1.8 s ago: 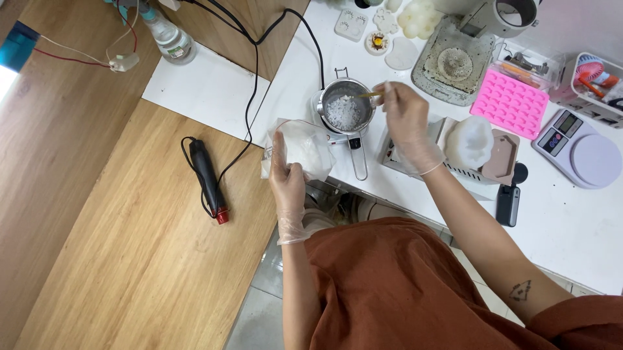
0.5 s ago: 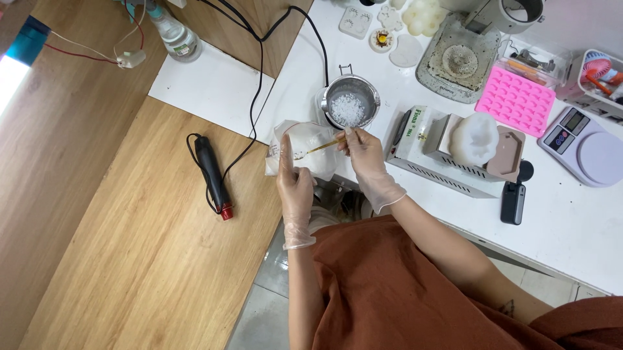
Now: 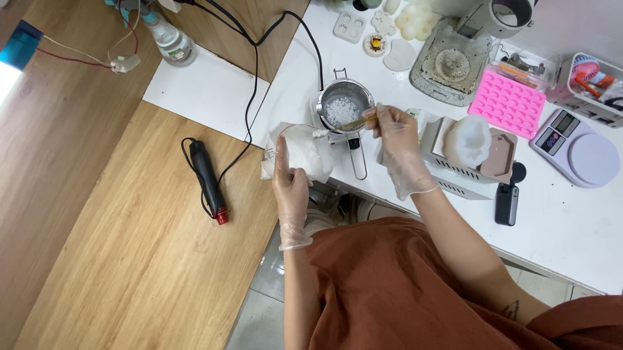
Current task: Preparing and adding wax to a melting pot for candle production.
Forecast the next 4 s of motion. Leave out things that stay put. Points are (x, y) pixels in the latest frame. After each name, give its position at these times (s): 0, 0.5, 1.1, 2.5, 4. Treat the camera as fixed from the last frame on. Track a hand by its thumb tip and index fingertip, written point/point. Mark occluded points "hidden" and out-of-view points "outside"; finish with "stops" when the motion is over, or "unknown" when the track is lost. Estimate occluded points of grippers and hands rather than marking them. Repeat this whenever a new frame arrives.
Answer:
long gold spoon: (348, 125) (365, 104) (308, 157) (367, 107) (340, 137)
right hand: (378, 109)/(365, 117) (374, 109)/(371, 104) (316, 147)/(309, 155) (376, 110)/(376, 107) (368, 115)/(356, 127)

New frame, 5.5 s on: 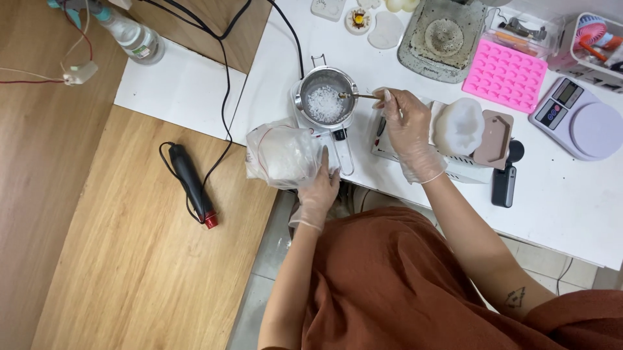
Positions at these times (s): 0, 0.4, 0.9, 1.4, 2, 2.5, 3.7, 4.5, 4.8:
long gold spoon: (362, 95) (361, 94) (361, 94) (364, 98) (367, 99) (363, 104) (359, 109) stops
left hand: (339, 170)/(322, 146) (336, 162)/(318, 139) (335, 163)/(323, 146) (330, 188)/(338, 179) (321, 133)/(336, 121) (341, 180)/(333, 153) (331, 190)/(340, 182) (338, 170)/(331, 181) (341, 170)/(342, 178)
right hand: (385, 94)/(379, 93) (383, 92)/(377, 92) (383, 91)/(376, 92) (388, 95)/(381, 97) (388, 97)/(381, 96) (386, 103)/(379, 102) (381, 106)/(376, 106) stops

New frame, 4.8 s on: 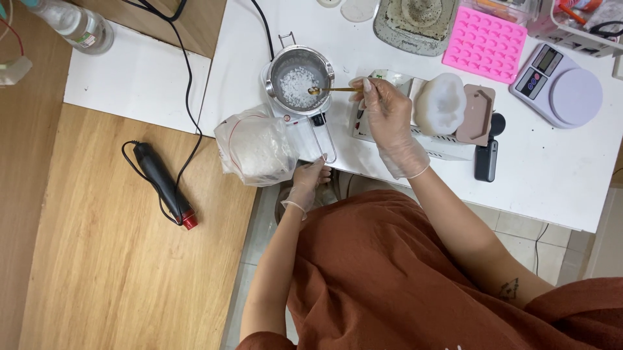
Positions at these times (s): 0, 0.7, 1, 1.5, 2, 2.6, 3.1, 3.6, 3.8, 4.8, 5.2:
long gold spoon: (338, 89) (343, 84) (344, 78) (350, 76) (364, 77) (268, 142) (269, 137) (284, 117) (303, 85) (263, 136) (272, 128)
left hand: (324, 155)/(326, 163) (325, 160)/(327, 167) (327, 180)/(332, 187) (322, 61)/(311, 61) (321, 68)/(301, 67) (257, 174)/(238, 142) (254, 181)/(226, 149) (253, 174)/(215, 138) (248, 174)/(209, 137) (253, 178)/(218, 138) (253, 176)/(220, 137)
right hand: (365, 85)/(355, 84) (370, 80)/(362, 79) (374, 74)/(364, 73) (377, 75)/(366, 72) (400, 75)/(385, 74) (270, 138)/(272, 135) (291, 110)/(283, 123) (311, 84)/(302, 100) (342, 52)/(330, 69) (269, 121)/(268, 128) (293, 101)/(286, 116)

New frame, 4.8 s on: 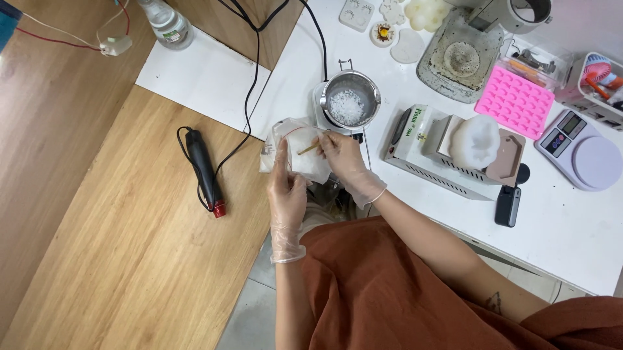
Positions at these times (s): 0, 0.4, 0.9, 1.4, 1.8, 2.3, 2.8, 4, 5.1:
long gold spoon: (310, 149) (319, 143) (358, 116) (366, 107) (328, 142) (306, 148) (328, 142) (334, 134) (323, 150)
right hand: (318, 136)/(314, 143) (342, 123)/(333, 134) (389, 95)/(376, 106) (387, 104)/(382, 106) (343, 139)/(334, 139) (322, 134)/(314, 143) (355, 123)/(344, 134) (349, 136)/(343, 132) (347, 133)/(337, 143)

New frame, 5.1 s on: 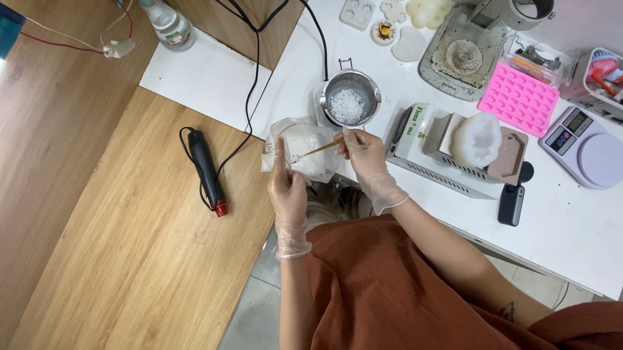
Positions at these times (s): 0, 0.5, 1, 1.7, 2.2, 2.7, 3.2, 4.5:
long gold spoon: (321, 148) (372, 104) (374, 92) (323, 158) (326, 163) stops
left hand: (297, 176)/(277, 139) (297, 175)/(276, 137) (295, 182)/(276, 141) (343, 192)/(336, 179) (336, 182)/(342, 180) (340, 182)/(344, 183) (338, 171)/(334, 154) (343, 174)/(342, 150)
right hand: (345, 131)/(336, 141) (409, 85)/(394, 96) (386, 100)/(385, 98) (352, 157)/(344, 157) (355, 163)/(349, 165) stops

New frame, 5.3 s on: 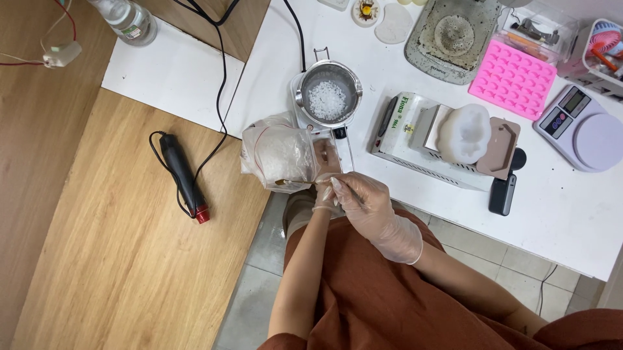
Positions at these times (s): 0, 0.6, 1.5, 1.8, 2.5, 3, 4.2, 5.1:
long gold spoon: (303, 182) (302, 182) (350, 111) (371, 102) (372, 103) (369, 111) (396, 104) (376, 121)
clear plastic bag of white wax: (277, 154) (277, 154) (277, 154) (277, 154) (277, 154) (277, 154) (277, 154) (261, 154)
steel melting pot with wire handle: (328, 93) (328, 93) (328, 93) (328, 93) (331, 104) (331, 99) (359, 94) (359, 94)
left hand: (329, 149)/(323, 135) (319, 172)/(332, 167) (317, 171)/(327, 166) (317, 176)/(319, 173) (322, 175)/(337, 174) (330, 156)/(340, 146) (303, 217)/(294, 230) (299, 156)/(300, 157)
right hand: (334, 184)/(325, 180) (333, 187)/(324, 181) (400, 102)/(379, 108) (421, 98)/(400, 100) (430, 99)/(405, 103) (423, 107)/(400, 110) (447, 96)/(420, 102) (421, 112)/(397, 117)

